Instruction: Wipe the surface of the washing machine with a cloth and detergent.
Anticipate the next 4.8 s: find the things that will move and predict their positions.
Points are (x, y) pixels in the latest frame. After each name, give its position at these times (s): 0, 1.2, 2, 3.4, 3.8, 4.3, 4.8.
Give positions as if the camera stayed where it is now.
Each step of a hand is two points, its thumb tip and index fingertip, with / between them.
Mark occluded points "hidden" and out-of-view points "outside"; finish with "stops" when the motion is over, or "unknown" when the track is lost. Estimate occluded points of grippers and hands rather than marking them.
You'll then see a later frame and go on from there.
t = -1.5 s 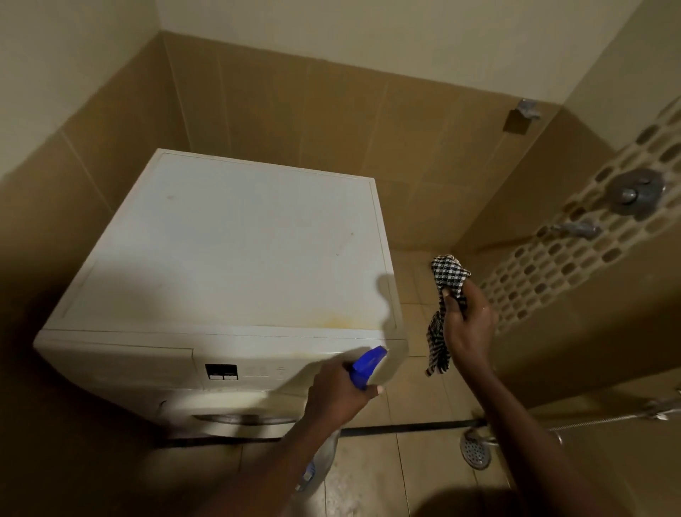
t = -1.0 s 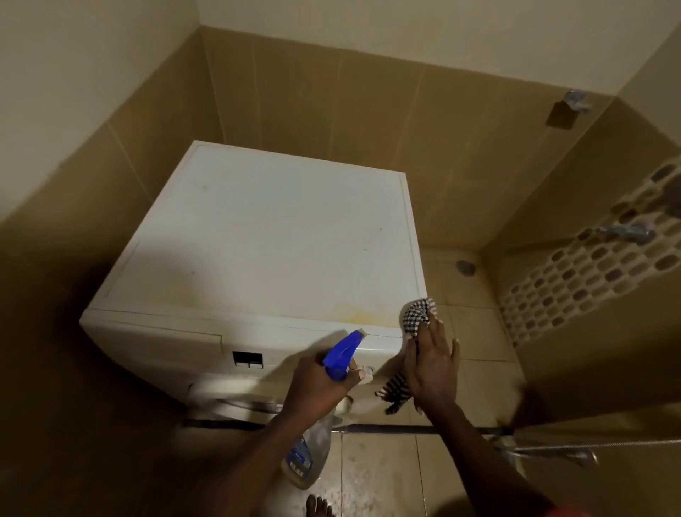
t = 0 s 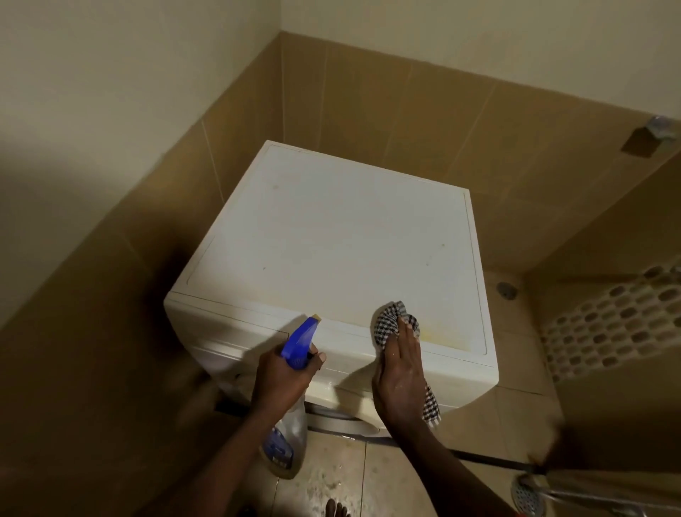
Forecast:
clear spray bottle with blue nozzle: (289, 407) (206, 411) (151, 413) (385, 445) (407, 451) (318, 427) (214, 426)
black and white checkered cloth: (402, 341) (256, 305) (200, 320) (553, 402) (487, 382) (414, 353) (293, 340)
left hand: (322, 358)/(311, 359) (233, 358)/(216, 356) (186, 355)/(168, 351) (452, 413)/(432, 370) (471, 425)/(452, 395) (363, 383)/(352, 373) (258, 374)/(234, 367)
right hand: (392, 360)/(392, 333) (250, 335)/(252, 308) (199, 334)/(197, 302) (586, 379)/(578, 369) (495, 371)/(496, 357) (411, 369)/(415, 353) (292, 347)/(292, 329)

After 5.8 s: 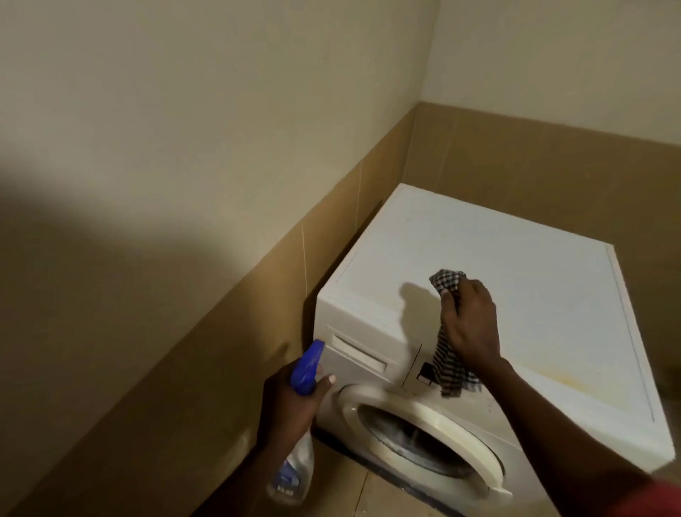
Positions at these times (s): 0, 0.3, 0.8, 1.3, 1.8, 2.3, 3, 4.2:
clear spray bottle with blue nozzle: (297, 435) (304, 404) (307, 383) (354, 399) (305, 394) (281, 392) (285, 398) (297, 401)
black and white checkered cloth: (449, 333) (439, 341) (442, 319) (459, 320) (458, 319) (384, 340) (359, 337) (392, 381)
left hand: (334, 377)/(321, 371) (331, 348)/(315, 355) (339, 344)/(325, 338) (394, 382)/(380, 366) (330, 360)/(316, 361) (303, 358)/(291, 350) (309, 367)/(298, 359) (324, 372)/(316, 360)
right hand: (450, 292)/(454, 293) (439, 313)/(443, 298) (413, 284)/(424, 288) (452, 294)/(456, 288) (452, 293)/(456, 287) (364, 327)/(352, 308) (355, 345)/(331, 329) (394, 373)/(387, 358)

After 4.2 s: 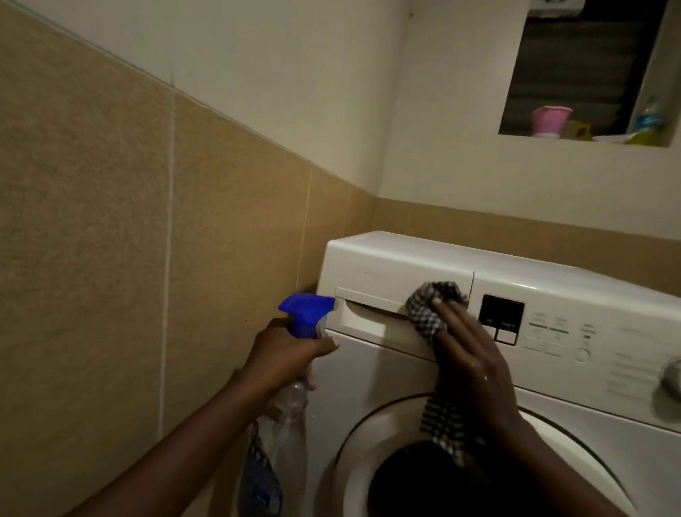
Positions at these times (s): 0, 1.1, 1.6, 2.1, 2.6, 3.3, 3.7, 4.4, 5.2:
clear spray bottle with blue nozzle: (287, 414) (300, 411) (296, 419) (290, 415) (293, 414) (286, 415) (300, 422) (403, 425) (453, 426)
black and white checkered cloth: (442, 352) (392, 367) (413, 389) (405, 377) (411, 374) (386, 369) (397, 378) (587, 378) outside
left hand: (340, 341)/(321, 338) (352, 338)/(331, 344) (346, 352)/(325, 352) (339, 345)/(318, 345) (340, 345)/(320, 349) (333, 341)/(313, 339) (348, 357)/(329, 360) (455, 356)/(435, 352) (516, 348)/(479, 341)
right hand: (440, 341)/(429, 311) (386, 368)/(374, 329) (413, 387)/(395, 358) (408, 353)/(408, 324) (416, 349)/(420, 331) (374, 335)/(378, 320) (412, 347)/(412, 334) (611, 348)/(621, 320) outside

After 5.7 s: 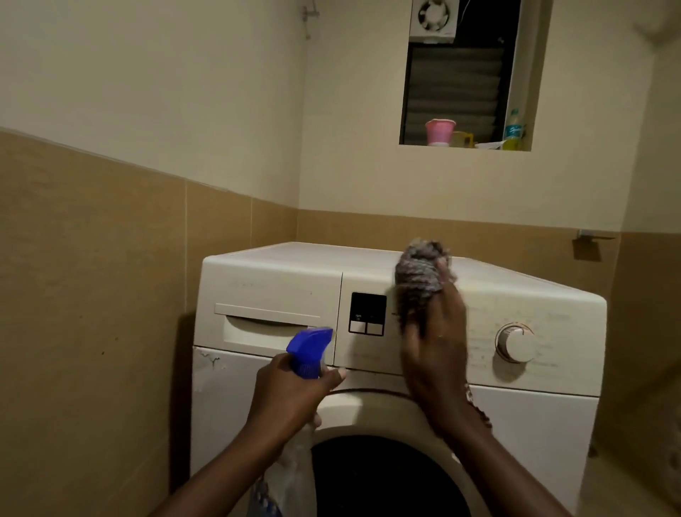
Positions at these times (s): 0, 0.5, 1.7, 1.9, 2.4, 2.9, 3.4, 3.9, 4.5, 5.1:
clear spray bottle with blue nozzle: (296, 439) (287, 434) (277, 438) (272, 431) (299, 421) (362, 399) (349, 444) (336, 446) (319, 443) (309, 447)
black and white checkered cloth: (424, 304) (380, 360) (364, 340) (356, 387) (458, 278) (482, 314) (447, 320) (436, 391) (383, 375) (379, 355)
left hand: (343, 369)/(321, 368) (331, 358)/(310, 356) (324, 351)/(300, 349) (320, 350)/(299, 349) (346, 345)/(326, 343) (415, 317)/(389, 307) (401, 378)/(369, 368) (383, 378)/(360, 373) (359, 376)/(336, 371) (354, 370)/(332, 366)
right hand: (412, 317)/(429, 267) (365, 371)/(346, 342) (351, 315)/(356, 288) (335, 365)/(342, 350) (479, 243)/(486, 216) (492, 276)/(489, 267) (448, 310)/(450, 270) (423, 369)/(431, 352) (377, 371)/(377, 358) (376, 308)/(378, 294)

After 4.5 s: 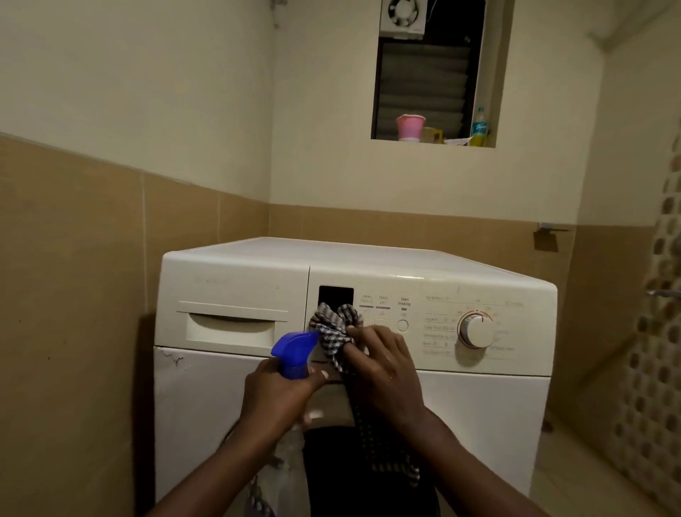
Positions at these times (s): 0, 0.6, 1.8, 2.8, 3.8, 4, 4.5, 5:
clear spray bottle with blue nozzle: (285, 439) (275, 444) (398, 431) (371, 430) (475, 392) (491, 407) (426, 425) (398, 439)
black and white checkered cloth: (351, 368) (346, 348) (518, 355) (460, 411) (614, 369) (605, 372) (522, 397) (507, 348)
left hand: (327, 370)/(303, 366) (321, 364)/(299, 361) (449, 365)/(424, 353) (412, 366)/(386, 360) (524, 315)/(496, 307) (553, 342)/(520, 331) (477, 366)/(443, 354) (438, 379)/(417, 377)
right hand: (345, 364)/(345, 352) (343, 302)/(345, 288) (538, 309)/(554, 298) (454, 401)/(451, 382) (648, 335)/(653, 322) (623, 332)/(630, 319) (530, 358)/(539, 339) (502, 307)/(499, 277)

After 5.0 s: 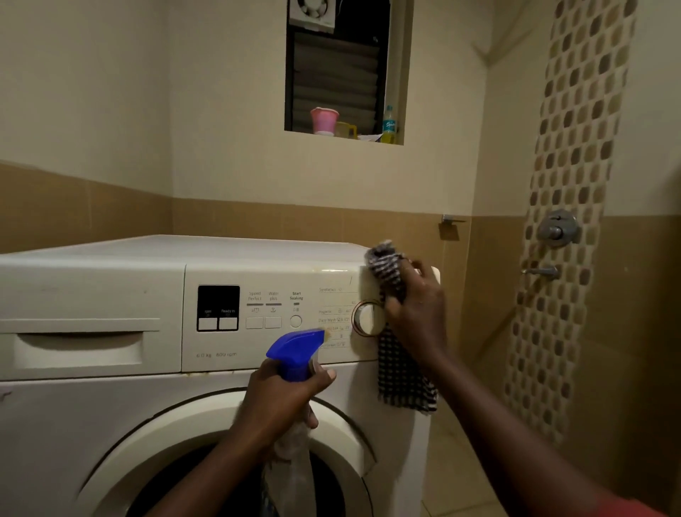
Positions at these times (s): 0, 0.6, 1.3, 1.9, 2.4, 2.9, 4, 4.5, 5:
clear spray bottle with blue nozzle: (289, 439) (285, 444) (287, 445) (281, 442) (283, 439) (285, 445) (327, 418) (288, 427) (289, 438)
black and white checkered cloth: (397, 330) (399, 372) (387, 397) (336, 372) (418, 334) (413, 346) (405, 372) (365, 341) (363, 380)
left hand: (331, 370)/(312, 371) (329, 373)/(311, 377) (327, 372)/(310, 381) (321, 372)/(305, 379) (323, 373)/(310, 386) (327, 371)/(311, 373) (366, 345)/(340, 346) (327, 361)/(308, 363) (328, 365)/(311, 370)
right hand: (391, 291)/(388, 263) (403, 327)/(406, 316) (394, 342)/(397, 335) (319, 351)/(324, 332) (413, 318)/(414, 294) (420, 311)/(416, 279) (420, 318)/(421, 307) (352, 311)/(375, 292) (374, 325)/(393, 326)

